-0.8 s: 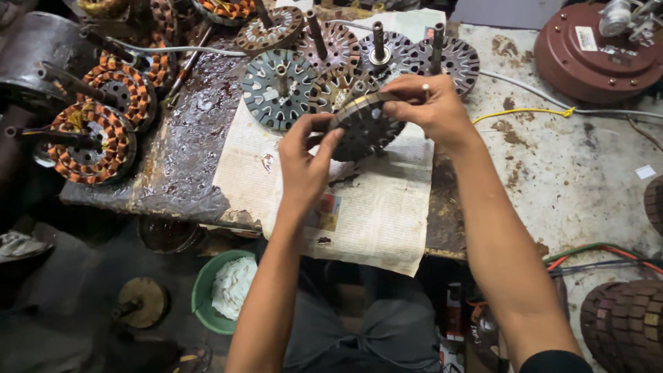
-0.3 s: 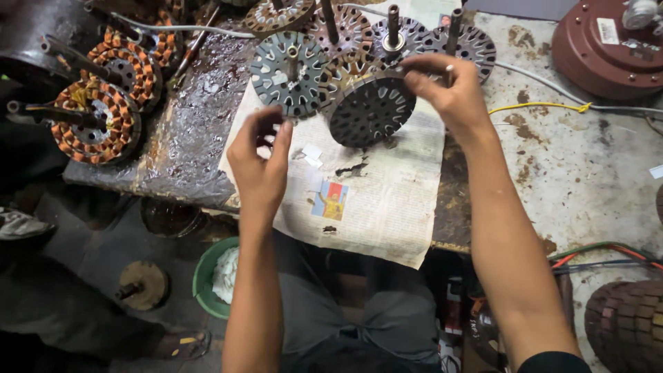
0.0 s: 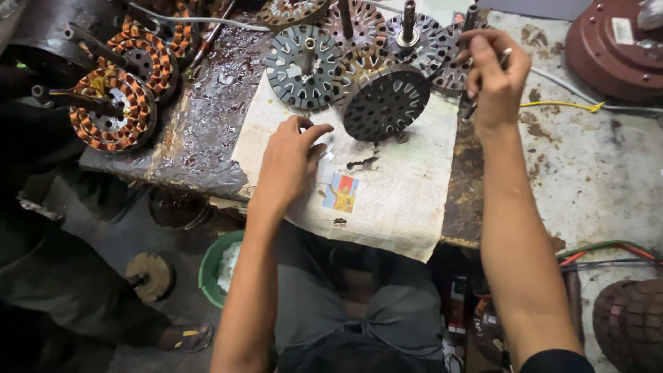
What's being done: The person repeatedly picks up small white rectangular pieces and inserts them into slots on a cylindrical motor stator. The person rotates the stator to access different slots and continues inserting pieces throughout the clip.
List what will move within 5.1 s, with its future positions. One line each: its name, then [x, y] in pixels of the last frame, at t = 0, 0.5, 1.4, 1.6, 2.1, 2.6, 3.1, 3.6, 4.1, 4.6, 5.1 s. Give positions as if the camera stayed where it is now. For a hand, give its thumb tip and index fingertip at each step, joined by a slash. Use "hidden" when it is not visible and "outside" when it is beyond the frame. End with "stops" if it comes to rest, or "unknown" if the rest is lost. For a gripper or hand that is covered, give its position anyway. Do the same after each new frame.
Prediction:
dark slotted motor stator: [386, 104] [386, 104] [386, 104] [386, 104] [386, 104] [386, 104] [386, 104] [375, 89] [380, 95] [384, 104] [388, 96]
thin metal rod tool: [487, 85] [452, 137] [389, 228] [393, 233] [403, 231] [415, 228] [408, 154] [401, 84] [432, 80] [429, 79] [429, 70]
small white insulation piece: hidden hidden [372, 229] [375, 232] [381, 237] [388, 218] [395, 90] [389, 87] [383, 83] [387, 99] hidden
left hand: [322, 149]/[324, 132] [303, 136]/[297, 125] [365, 236]/[369, 221] [373, 239]/[375, 222] [373, 236]/[375, 226] [378, 219]/[378, 206] [344, 107]/[332, 89] [356, 102]/[348, 82] [354, 103]/[348, 82] [355, 112]/[352, 90] [380, 105]/[371, 75]
right hand: [476, 42]/[463, 44] [479, 41]/[479, 38] [387, 232]/[389, 223] [388, 231]/[393, 226] [390, 236]/[388, 224] [393, 222]/[394, 207] [398, 98]/[401, 83] [386, 80]/[398, 75] [383, 96]/[405, 51] [391, 110]/[399, 72] [398, 104]/[401, 75]

